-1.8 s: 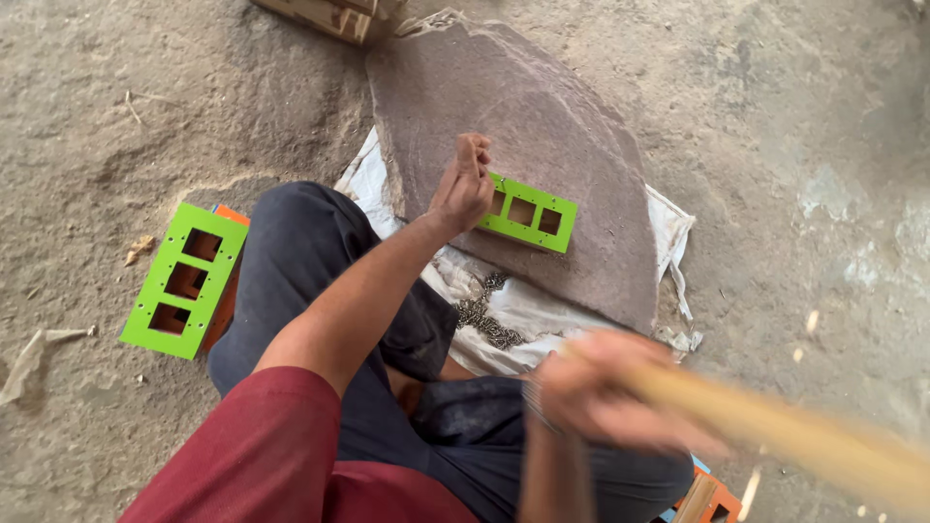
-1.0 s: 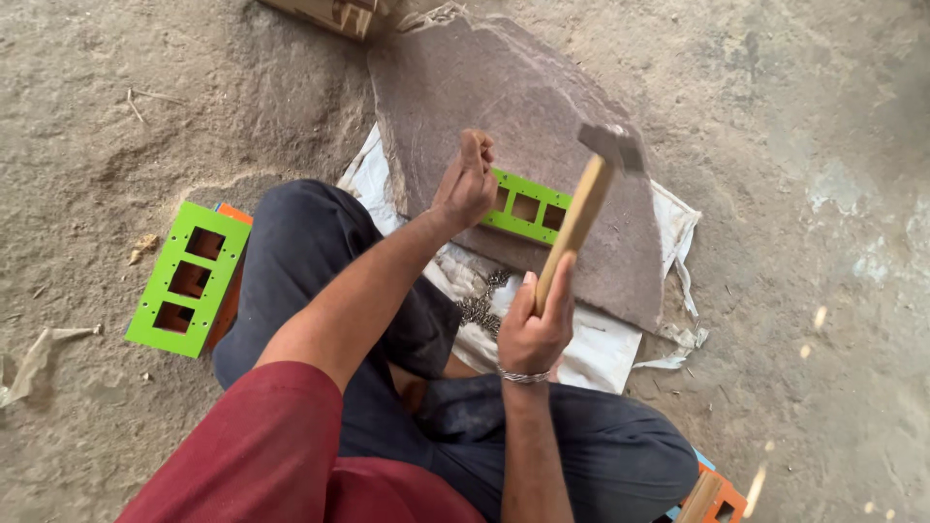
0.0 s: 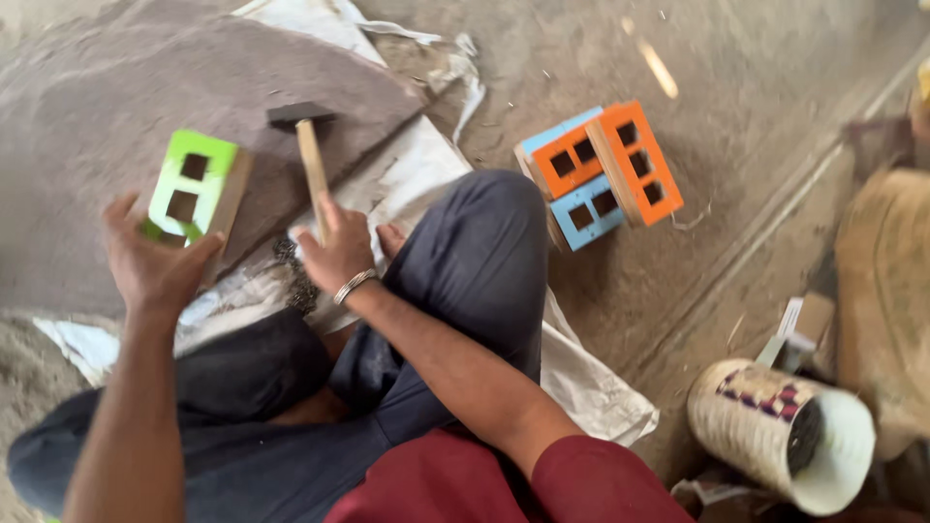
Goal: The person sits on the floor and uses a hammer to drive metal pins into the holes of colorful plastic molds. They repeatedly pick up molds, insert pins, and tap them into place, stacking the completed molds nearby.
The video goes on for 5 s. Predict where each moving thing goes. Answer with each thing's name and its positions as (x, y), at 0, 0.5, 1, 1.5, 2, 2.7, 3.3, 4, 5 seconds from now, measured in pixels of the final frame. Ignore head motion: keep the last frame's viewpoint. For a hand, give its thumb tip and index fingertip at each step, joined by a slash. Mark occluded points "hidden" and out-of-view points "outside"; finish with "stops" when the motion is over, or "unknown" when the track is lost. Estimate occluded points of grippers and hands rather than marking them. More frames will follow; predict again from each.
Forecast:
wooden-handled hammer: (312, 167) (313, 172) (313, 172) (313, 172) (313, 172) (351, 189) (351, 188) (318, 187) (227, 163)
wooden box with green faceplate: (189, 203) (284, 208) (275, 253) (599, 145) (593, 165) hidden hidden (539, 184) (539, 184)
open wooden box: hidden hidden hidden hidden hidden outside outside (151, 227) (143, 213)
left hand: (215, 241)/(133, 203) (302, 271)/(236, 232) (258, 284)/(280, 255) (325, 293)/(317, 277) (327, 294)/(325, 290) outside outside (135, 225)/(104, 218) (141, 242)/(96, 207)
right hand: (295, 224)/(319, 183) (298, 220)/(311, 164) (300, 318)/(309, 269) (568, 192)/(595, 176) (572, 186)/(597, 181) (352, 242)/(389, 182) (340, 226)/(361, 208) (311, 193)/(313, 200) (270, 221)/(271, 165)

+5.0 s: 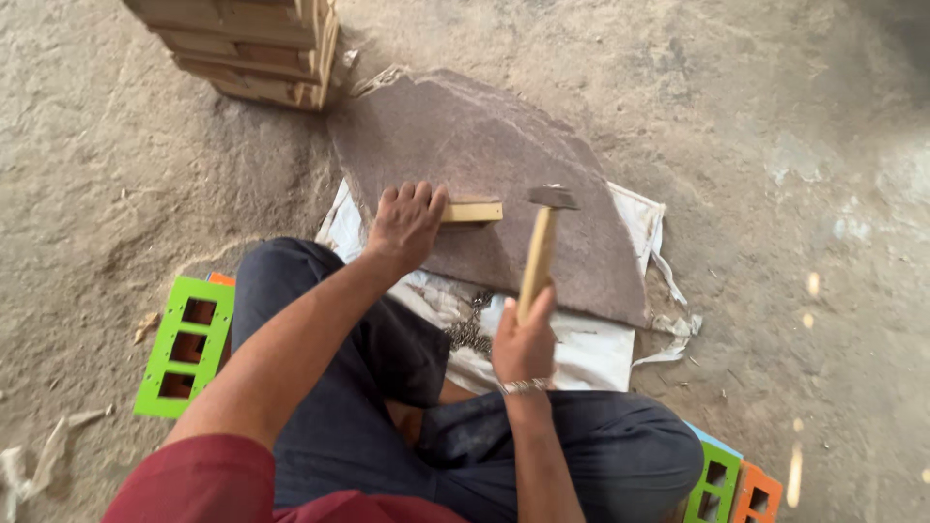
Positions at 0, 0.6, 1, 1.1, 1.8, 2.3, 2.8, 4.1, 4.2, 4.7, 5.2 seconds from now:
wooden-handled hammer: (539, 254) (518, 328) (482, 299) (431, 268) (537, 286) (524, 294) (535, 290) (490, 257) stops
open wooden box: (450, 212) (449, 210) (485, 221) (491, 219) (470, 230) (471, 231) (471, 231) (451, 232) stops
green three-hole faceplate: (186, 347) (186, 347) (186, 347) (186, 347) (186, 347) (195, 329) (161, 297) (449, 221) stops
left hand: (428, 221)/(440, 188) (405, 234)/(397, 210) (442, 241)/(438, 206) (444, 239)/(439, 210) (429, 212)/(412, 190) (230, 342)/(166, 310) (205, 327)/(143, 293) (422, 240)/(394, 199) (414, 247)/(390, 186) (399, 246)/(407, 179) (415, 246)/(403, 165)
right hand: (512, 298)/(550, 276) (496, 333)/(518, 316) (479, 326)/(511, 291) (458, 312)/(488, 276) (543, 281)/(553, 273) (521, 290)/(544, 285) (514, 295)/(543, 290) (474, 264)/(524, 234) (479, 265)/(528, 221) (484, 268)/(485, 191) (486, 260)/(498, 180)

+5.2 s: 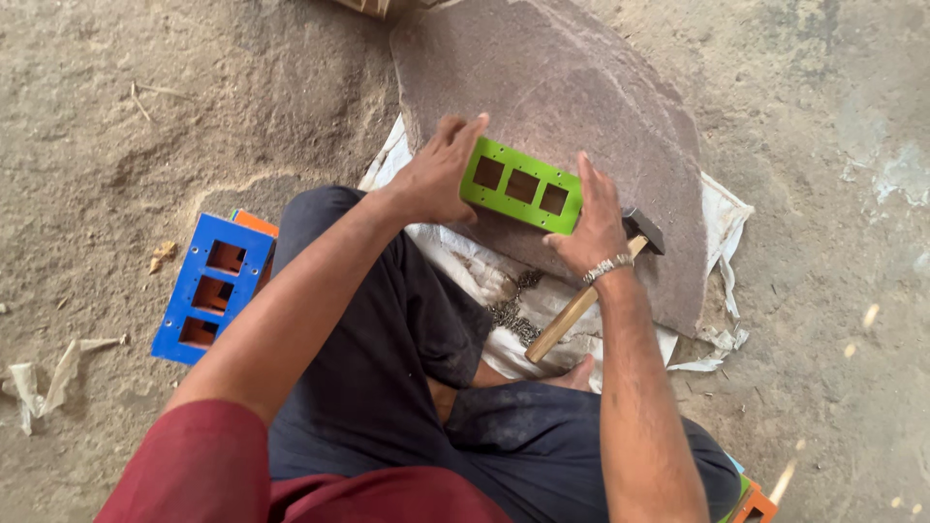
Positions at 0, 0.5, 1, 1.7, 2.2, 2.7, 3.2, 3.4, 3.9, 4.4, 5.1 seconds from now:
wooden-handled hammer: (583, 301) (583, 301) (583, 301) (630, 334) (638, 333) (644, 335) (657, 323) (656, 316) (685, 307) (670, 285) (667, 265)
small metal pin: hidden hidden hidden hidden hidden (518, 297) (556, 170) stops
left hand: (473, 211)/(480, 112) (479, 216)/(462, 163) (466, 190)/(451, 160) (491, 313)/(491, 311) (493, 315)/(490, 308) (516, 297)/(514, 290) (549, 170)/(550, 165) (545, 166)/(553, 160) (551, 176)/(555, 172) (552, 177)/(560, 174) (550, 176)/(561, 133)
right hand: (546, 239)/(586, 152) (540, 232)/(603, 185) (558, 289)/(619, 260) (550, 310)/(575, 302) (547, 307)/(569, 299) (545, 308)/(567, 296) (544, 306)/(560, 290) (544, 306)/(558, 290) (586, 305)/(575, 291) (558, 320)/(600, 292) (557, 307)/(596, 273)

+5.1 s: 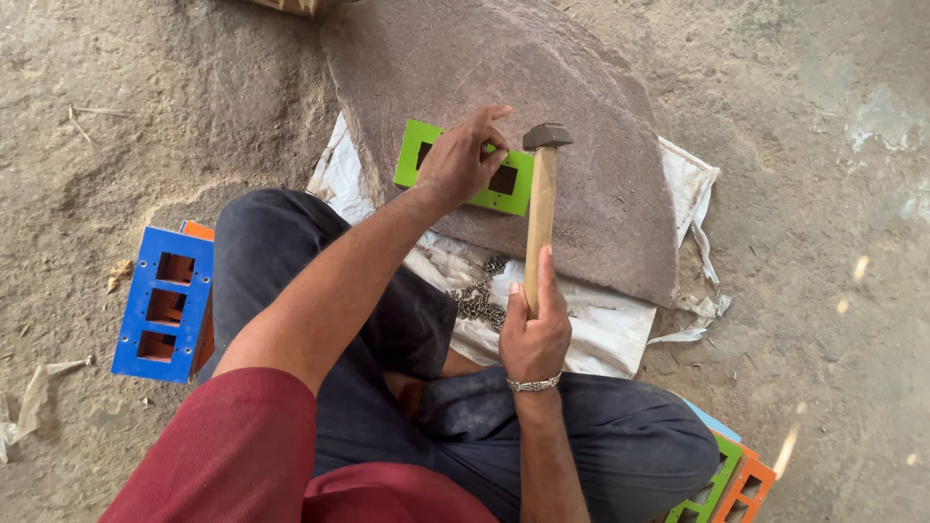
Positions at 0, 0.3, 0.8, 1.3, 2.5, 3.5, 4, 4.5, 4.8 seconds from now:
wooden-handled hammer: (541, 211) (537, 219) (807, 372) (585, 220) (575, 270) (569, 280) stops
open wooden box: (466, 176) (466, 176) (468, 175) (467, 175) (467, 178) (486, 185) stops
green three-hole faceplate: (466, 167) (466, 167) (469, 166) (467, 166) (470, 168) (487, 176) stops
small metal pin: hidden hidden hidden hidden hidden hidden hidden (505, 253) (462, 130)
left hand: (501, 156)/(505, 111) (499, 153)/(503, 105) (487, 143)/(493, 107) (489, 144)/(494, 112) (407, 186)/(440, 100) (477, 302)/(478, 299) (484, 313)/(484, 312) (494, 255)/(503, 246) (457, 136)/(461, 134)
right hand: (515, 286)/(549, 246) (514, 288)/(548, 249) (602, 321)/(670, 316) (522, 271)/(568, 241) (550, 294)/(576, 266) stops

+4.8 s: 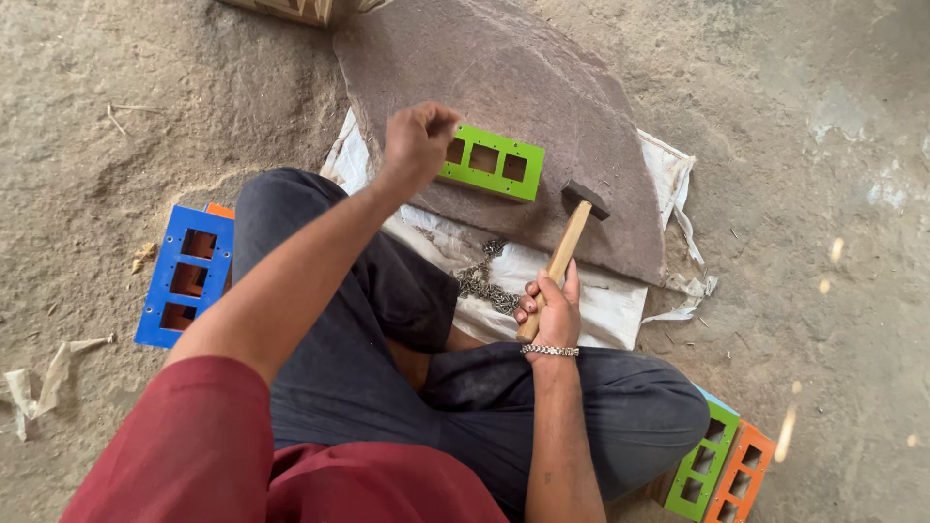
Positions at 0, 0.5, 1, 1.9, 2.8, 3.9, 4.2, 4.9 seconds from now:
wooden-handled hammer: (564, 254) (564, 256) (538, 224) (503, 180) (506, 177) (497, 186) (598, 95) (575, 172)
left hand: (454, 129)/(457, 127) (460, 127)/(464, 126) (467, 132)/(471, 129) (465, 132)/(462, 87) (466, 133)/(458, 83) (465, 133)/(454, 76) (446, 120)/(440, 64) (445, 119)/(442, 71)
right hand: (542, 274)/(567, 251) (541, 278)/(571, 254) (512, 287)/(552, 250) (490, 249)/(515, 203) (491, 247)/(516, 199) (486, 253)/(509, 205) (552, 221)/(590, 179) (508, 240)/(550, 214)

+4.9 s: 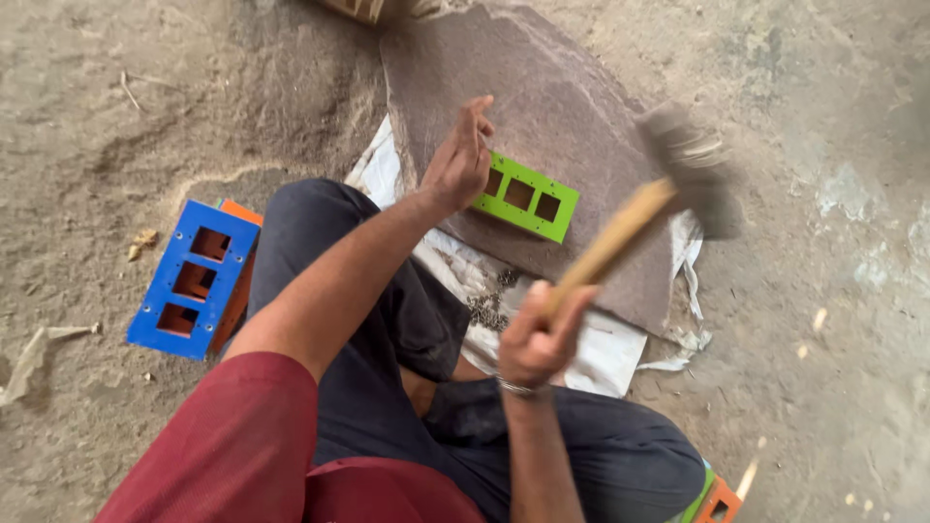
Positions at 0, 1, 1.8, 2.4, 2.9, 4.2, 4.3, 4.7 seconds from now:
wooden-handled hammer: (618, 237) (577, 298) (573, 298) (546, 267) (573, 268) (557, 287) stops
open wooden box: (517, 200) (477, 175) (518, 220) (517, 194) (520, 179) (482, 190) stops
green three-hole faceplate: (519, 193) (479, 166) (508, 236) (511, 216) (505, 201) (487, 183) stops
small metal pin: hidden hidden hidden hidden hidden hidden (509, 308) (517, 169)
left hand: (479, 143)/(487, 95) (493, 236)/(466, 165) (486, 235)/(506, 184) (505, 221)/(492, 188) (511, 210)/(504, 173) (497, 323)/(495, 320) (505, 306)/(504, 306) (513, 170)/(519, 164)
right hand: (535, 288)/(586, 275) (543, 318)/(582, 301) (540, 316)/(580, 300) (524, 337)/(560, 299) (539, 328)/(584, 294) (529, 318)/(566, 287) stops

